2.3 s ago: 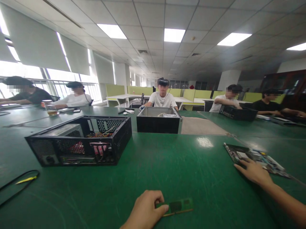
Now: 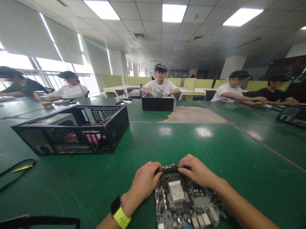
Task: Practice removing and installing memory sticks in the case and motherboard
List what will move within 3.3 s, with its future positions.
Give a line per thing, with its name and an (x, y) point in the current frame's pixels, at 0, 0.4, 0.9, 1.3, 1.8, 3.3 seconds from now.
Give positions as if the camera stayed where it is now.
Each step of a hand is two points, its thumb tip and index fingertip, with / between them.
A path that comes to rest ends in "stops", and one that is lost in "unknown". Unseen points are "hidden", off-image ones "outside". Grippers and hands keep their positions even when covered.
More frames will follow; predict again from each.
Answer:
motherboard: (187, 198) (187, 198) (187, 198) (187, 198) (211, 194) (258, 153)
green memory stick: (170, 170) (170, 169) (169, 170) (203, 155) (241, 139) (241, 139)
green memory stick: hidden hidden hidden (170, 167) (261, 154) hidden
left hand: (160, 174)/(162, 173) (162, 168)/(163, 172) (161, 168)/(161, 171) (161, 169)/(161, 171) (186, 163)/(185, 160) (111, 127)/(107, 129)
right hand: (179, 170)/(179, 172) (180, 169)/(178, 165) (177, 165)/(173, 166) (178, 160)/(176, 164) (262, 147)/(255, 147) (224, 158)/(223, 160)

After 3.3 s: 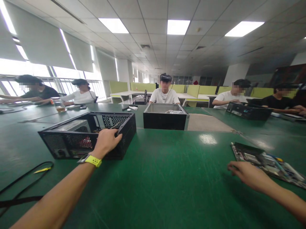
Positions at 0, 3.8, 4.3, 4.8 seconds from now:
open black computer case: (91, 134) (164, 177) (90, 135) (91, 135)
left hand: (122, 134)/(118, 135) (207, 207)/(196, 200) (123, 143)/(120, 142) (155, 169)/(148, 180)

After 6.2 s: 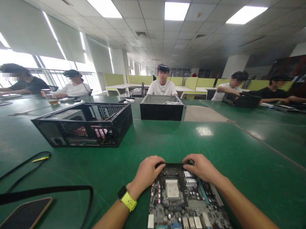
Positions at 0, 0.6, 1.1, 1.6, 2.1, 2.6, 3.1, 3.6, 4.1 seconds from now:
motherboard: (184, 197) (184, 197) (184, 197) (184, 197) (184, 197) (184, 197) (185, 189) (230, 158) (252, 148)
green memory stick: (174, 166) (171, 166) (172, 162) (172, 162) (172, 164) (168, 162) (171, 163) (213, 142) hidden
left hand: (164, 165)/(166, 165) (162, 167)/(163, 167) (163, 165)/(163, 165) (162, 164)/(164, 164) (161, 164)/(161, 165) (160, 166)/(162, 166) (161, 167)/(164, 166) (142, 144)/(140, 138) (116, 120)/(112, 122)
right hand: (185, 165)/(183, 164) (183, 164)/(181, 164) (184, 161)/(181, 162) (195, 147)/(194, 156) (185, 167)/(182, 165) (184, 166)/(181, 166) (166, 203)/(164, 201) (212, 164)/(212, 158) (243, 146)/(245, 149)

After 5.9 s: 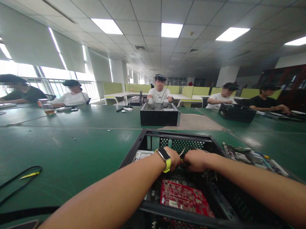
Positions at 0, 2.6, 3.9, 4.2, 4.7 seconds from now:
motherboard: (253, 160) (237, 171) (171, 197) (171, 200) (171, 203)
green memory stick: hidden (235, 152) hidden (201, 162) (204, 162)
left hand: (170, 174)/(173, 167) (162, 181)/(156, 187) (159, 189)/(161, 177) (159, 188)/(161, 176) (160, 185)/(160, 173)
right hand: (190, 172)/(189, 168) (218, 171)/(213, 165) unknown

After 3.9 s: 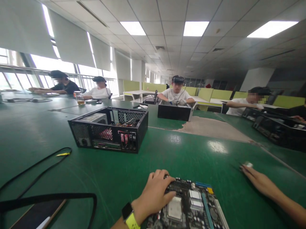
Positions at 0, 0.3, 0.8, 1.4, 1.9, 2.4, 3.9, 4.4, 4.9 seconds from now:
motherboard: (187, 209) (188, 213) (188, 217) (188, 227) (188, 227) (188, 227) (191, 223) (268, 200) (299, 201)
green memory stick: hidden hidden hidden (185, 195) (174, 183) (173, 182) (268, 175) stops
green memory stick: hidden (223, 175) (228, 176) (172, 180) (167, 165) (166, 170) (159, 162) (161, 165) (181, 190)
left hand: (174, 196)/(177, 183) (175, 194)/(176, 182) (176, 192)/(176, 178) (175, 178)/(173, 169) (164, 176)/(167, 166) (164, 178)/(162, 176) (162, 164)/(161, 165) (163, 166)/(163, 168) (181, 196)/(173, 202)

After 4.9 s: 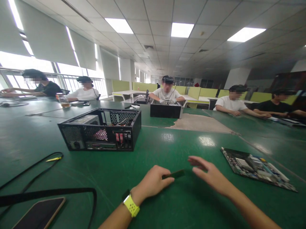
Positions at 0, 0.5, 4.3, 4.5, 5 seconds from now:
green memory stick: (174, 174) (185, 159) (189, 188) (137, 155) (146, 164)
left hand: (174, 181)/(168, 187) (138, 127)/(131, 126) (174, 188)/(168, 189) (147, 165)/(143, 174) (156, 170)/(150, 178)
right hand: (196, 171)/(191, 164) (195, 163)/(199, 178) unknown

